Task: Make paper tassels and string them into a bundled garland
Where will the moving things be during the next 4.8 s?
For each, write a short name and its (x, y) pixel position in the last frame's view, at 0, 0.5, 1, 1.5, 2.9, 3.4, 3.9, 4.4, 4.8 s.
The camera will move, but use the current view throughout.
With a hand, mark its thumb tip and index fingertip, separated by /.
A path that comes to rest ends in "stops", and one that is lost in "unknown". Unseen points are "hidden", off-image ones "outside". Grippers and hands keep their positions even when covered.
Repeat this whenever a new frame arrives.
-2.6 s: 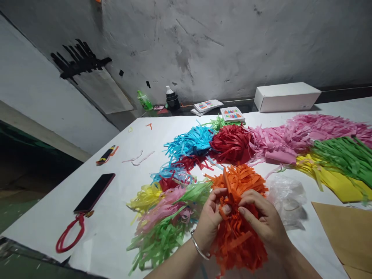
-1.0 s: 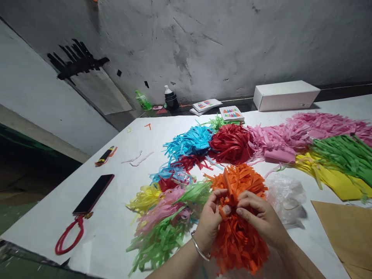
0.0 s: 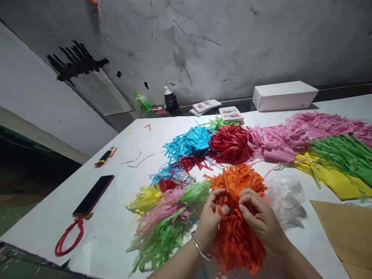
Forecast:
right hand: (240, 205)/(241, 212) (238, 206)/(238, 214) (237, 208)/(237, 217) (238, 209)/(240, 216) (233, 217)/(235, 216) (232, 214)/(236, 216) (236, 208)/(237, 214) (232, 213)/(236, 216) (235, 209)/(235, 217)

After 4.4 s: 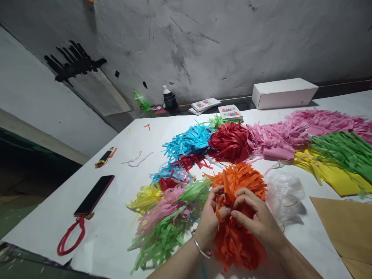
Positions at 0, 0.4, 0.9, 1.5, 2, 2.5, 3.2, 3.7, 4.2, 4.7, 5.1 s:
left hand: (232, 208)/(224, 188) (232, 208)/(225, 189) (232, 208)/(225, 189) (233, 209)/(226, 190) (235, 209)/(226, 189) (234, 209)/(226, 190) (227, 204)/(222, 189) stops
right hand: (232, 210)/(235, 213) (234, 207)/(234, 215) (234, 207)/(234, 216) (234, 207)/(235, 216) (235, 209)/(237, 215) (235, 207)/(236, 215) (234, 224)/(228, 210) (234, 224)/(227, 209) (234, 214)/(230, 212) (235, 217)/(235, 218) (233, 213)/(233, 218)

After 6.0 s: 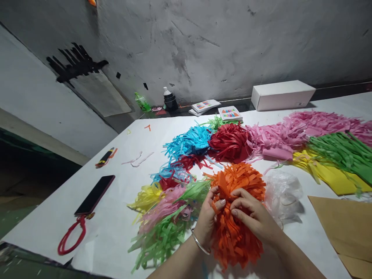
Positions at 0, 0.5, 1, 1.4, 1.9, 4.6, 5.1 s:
orange paper tassel bunch: (237, 213) (237, 213) (237, 213) (237, 213) (235, 213) (162, 153) (162, 153)
orange fringed tissue sheet: hidden hidden hidden hidden hidden (170, 218) (161, 227)
left hand: (226, 202)/(221, 188) (225, 201)/(222, 188) (225, 200)/(223, 188) (228, 204)/(221, 186) (226, 213)/(227, 192) unknown
right hand: (233, 211)/(232, 218) (232, 211)/(229, 217) (231, 212)/(229, 218) (234, 212)/(233, 216) (250, 203)/(251, 207) (165, 204)/(169, 206) (152, 211)/(153, 209)

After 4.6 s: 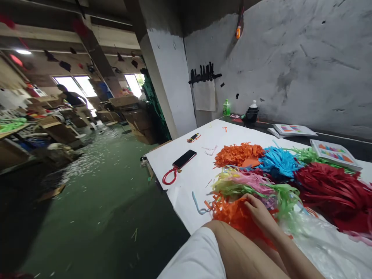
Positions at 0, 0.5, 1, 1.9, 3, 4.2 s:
orange fringed tissue sheet: (238, 215) (227, 215) (251, 219) outside outside outside
clear plastic bag: (328, 248) (328, 248) (328, 248) outside outside outside
right hand: (238, 199)/(240, 204) (225, 196)/(223, 195) (273, 203)/(268, 212) outside outside outside

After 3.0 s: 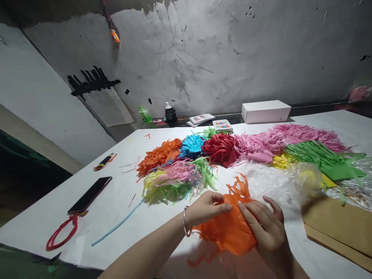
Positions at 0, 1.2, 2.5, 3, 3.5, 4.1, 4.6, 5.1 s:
left hand: (232, 210)/(229, 209) (229, 250)/(233, 243) (218, 239)/(227, 238) (219, 214)/(216, 220) (226, 225)/(227, 217) (224, 223)/(225, 227) (221, 227)/(222, 232) (218, 215)/(214, 224)
right hand: (253, 219)/(241, 209) (257, 232)/(248, 219) (250, 241)/(238, 238) (244, 211)/(246, 218) (242, 227)/(236, 229) (239, 227)/(234, 220) (248, 229)/(237, 230) (236, 218)/(236, 221)

